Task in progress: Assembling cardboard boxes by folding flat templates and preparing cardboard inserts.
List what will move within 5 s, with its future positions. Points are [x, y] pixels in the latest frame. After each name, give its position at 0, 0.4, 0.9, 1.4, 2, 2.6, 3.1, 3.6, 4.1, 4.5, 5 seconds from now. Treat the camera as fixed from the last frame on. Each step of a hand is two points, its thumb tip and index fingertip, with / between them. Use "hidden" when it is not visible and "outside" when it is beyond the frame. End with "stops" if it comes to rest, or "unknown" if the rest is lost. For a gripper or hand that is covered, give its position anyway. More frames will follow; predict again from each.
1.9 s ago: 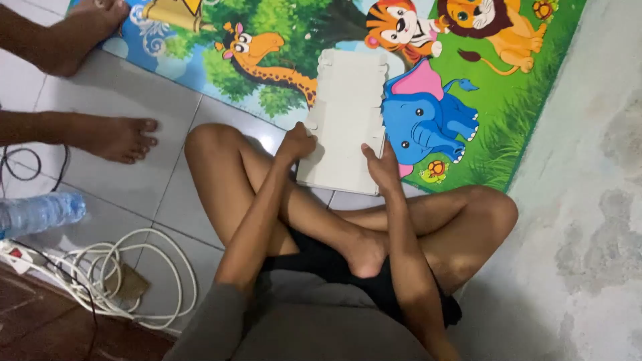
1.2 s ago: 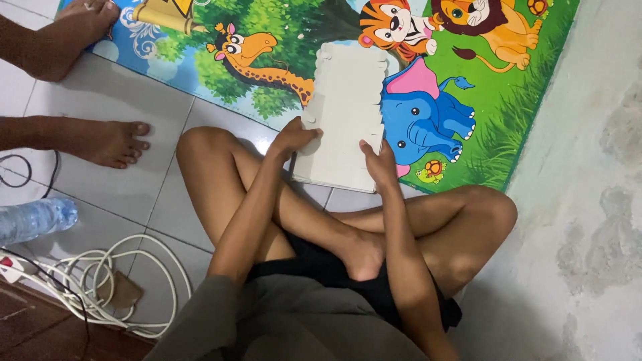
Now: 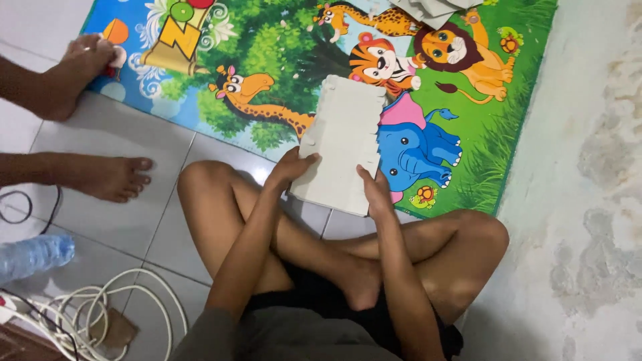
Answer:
stack of flat cardboard box templates: [341, 144] [341, 144] [343, 146] [346, 143] [342, 152] [341, 147] [343, 151] [341, 154] [340, 164] [346, 159] [347, 158]
left hand: [320, 151]/[310, 152] [309, 155]/[305, 154] [311, 151]/[303, 153] [315, 136]/[319, 159] [312, 150]/[307, 165] [297, 146]/[310, 162] [309, 155]/[300, 165] [321, 137]/[305, 138] [311, 142]/[314, 148] [313, 140]/[318, 138] [313, 135]/[317, 132]
right hand: [359, 162]/[365, 162] [360, 159]/[367, 156] [385, 155]/[376, 167] [382, 146]/[376, 155] [388, 157]/[379, 163] [376, 152]/[369, 165] [372, 159]/[380, 168] [362, 143]/[378, 144] [371, 145]/[369, 165] [385, 144]/[376, 163] [389, 145]/[378, 157]

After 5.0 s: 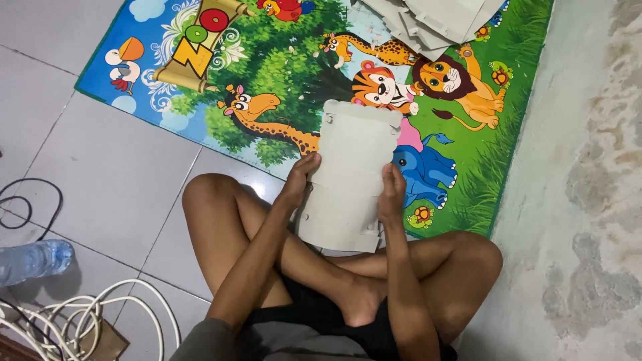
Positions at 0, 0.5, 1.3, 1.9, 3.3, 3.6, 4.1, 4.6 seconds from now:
stack of flat cardboard box templates: [350, 174] [380, 165] [295, 116] [286, 129] stops
single cardboard box template: hidden hidden hidden hidden [288, 130] [299, 119] [369, 140] [352, 151]
left hand: [318, 152]/[321, 150] [280, 142]/[314, 151] [279, 144]/[273, 148] [278, 167]/[253, 180] [268, 161]/[238, 151] [291, 160]/[283, 154] [300, 166]/[289, 146] [290, 165]/[298, 156]
right hand: [391, 164]/[379, 175] [427, 167]/[412, 164] [386, 169]/[375, 172] [375, 176]/[370, 176] [373, 178]/[369, 180] [372, 178]/[368, 179] [361, 176]/[363, 174] [365, 204]/[359, 193]

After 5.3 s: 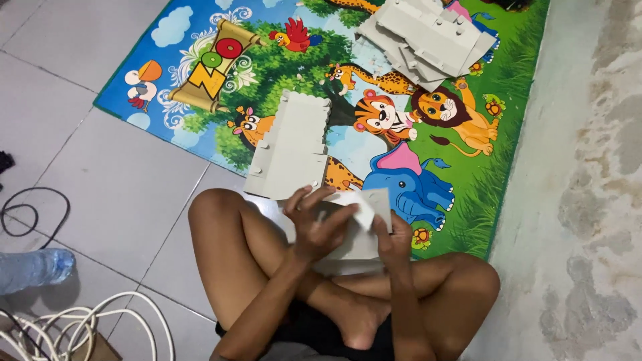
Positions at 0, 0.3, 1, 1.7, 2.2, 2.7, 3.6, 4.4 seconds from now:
single cardboard box template: [346, 229] [349, 213] [337, 212] [337, 213] [335, 220] [335, 214] [329, 212] [324, 212]
left hand: [342, 208]/[356, 207] [366, 196]/[371, 199] [351, 201]/[362, 190] [322, 182]/[317, 162] [316, 179]/[319, 179] [338, 189]/[328, 178] [356, 202]/[352, 203] [352, 202]/[350, 198]
right hand: [376, 216]/[373, 230] [384, 205]/[391, 193] [370, 205]/[379, 184] [362, 205]/[381, 191] [363, 206]/[379, 190] [358, 205]/[375, 191] [351, 204]/[366, 202] [360, 205]/[362, 201]

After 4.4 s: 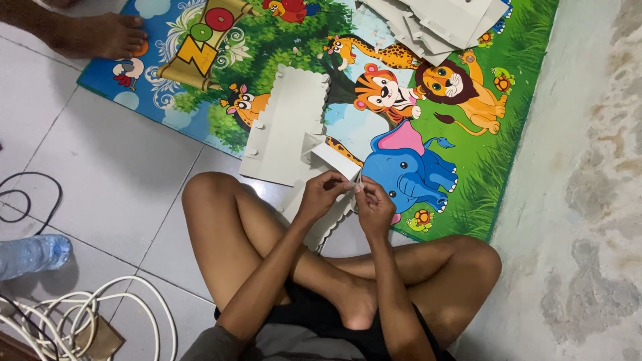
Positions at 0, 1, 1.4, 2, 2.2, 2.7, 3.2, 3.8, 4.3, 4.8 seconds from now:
single cardboard box template: [321, 196] [322, 196] [323, 195] [317, 196] [317, 196] [325, 195] [336, 196] [334, 182] [328, 151] [326, 151]
left hand: [350, 185]/[348, 181] [353, 185]/[351, 180] [352, 185]/[351, 179] [350, 182]/[348, 176] [352, 184]/[348, 178] [365, 200]/[364, 178] [376, 215]/[382, 209] [368, 217]/[370, 220] [313, 198]/[329, 183] [332, 190]/[340, 179]
right hand: [358, 188]/[360, 184] [360, 187]/[360, 185] [359, 187]/[359, 186] [354, 190]/[361, 180] [354, 191]/[358, 185] [360, 189]/[368, 192] [402, 183]/[374, 187] [391, 187]/[380, 174] [369, 185]/[374, 179] [357, 189]/[363, 182]

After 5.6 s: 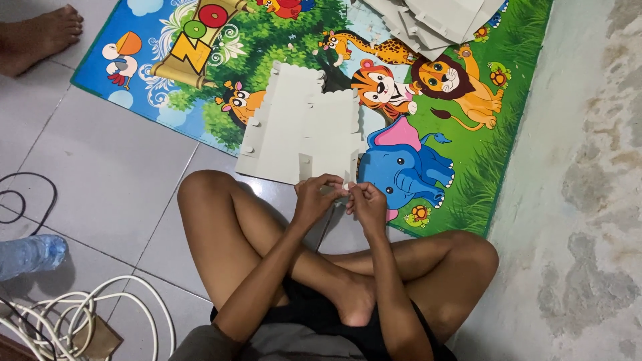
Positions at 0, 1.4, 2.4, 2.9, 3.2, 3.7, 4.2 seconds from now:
single cardboard box template: [332, 143] [342, 145] [348, 151] [357, 152] [372, 165] [408, 181] [392, 181]
left hand: [346, 191]/[343, 181] [342, 193]/[348, 179] [344, 196]/[347, 181] [332, 186]/[336, 175] [341, 194]/[351, 181] [338, 208]/[357, 195] [348, 186]/[348, 176]
right hand: [352, 185]/[350, 193] [356, 185]/[353, 187] [357, 187]/[351, 189] [385, 179]/[380, 186] [395, 174]/[394, 167] [389, 188]/[393, 169] [379, 191]/[374, 176]

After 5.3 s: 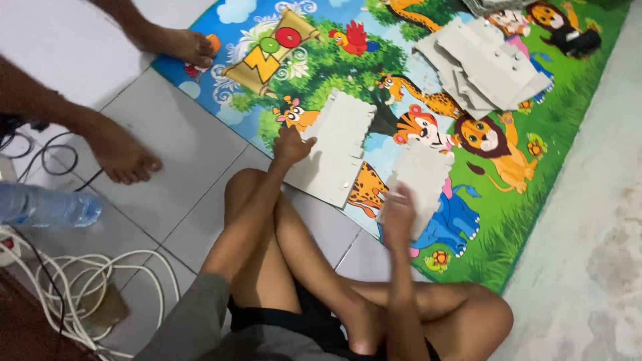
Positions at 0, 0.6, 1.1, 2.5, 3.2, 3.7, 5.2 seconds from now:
stack of flat cardboard box templates: [329, 148] [337, 153] [399, 176] [373, 187] stops
left hand: [314, 139]/[292, 128] [313, 156]/[308, 152] [375, 172]/[384, 188] [366, 186]/[364, 188] [362, 189]/[367, 189] [357, 191]/[363, 192] [322, 204]/[331, 209]
right hand: [406, 195]/[398, 193] [352, 175]/[355, 184] [385, 218]/[398, 214] [382, 235]/[386, 225] [388, 232]/[397, 231] [388, 234]/[389, 234] [401, 234]/[385, 219]

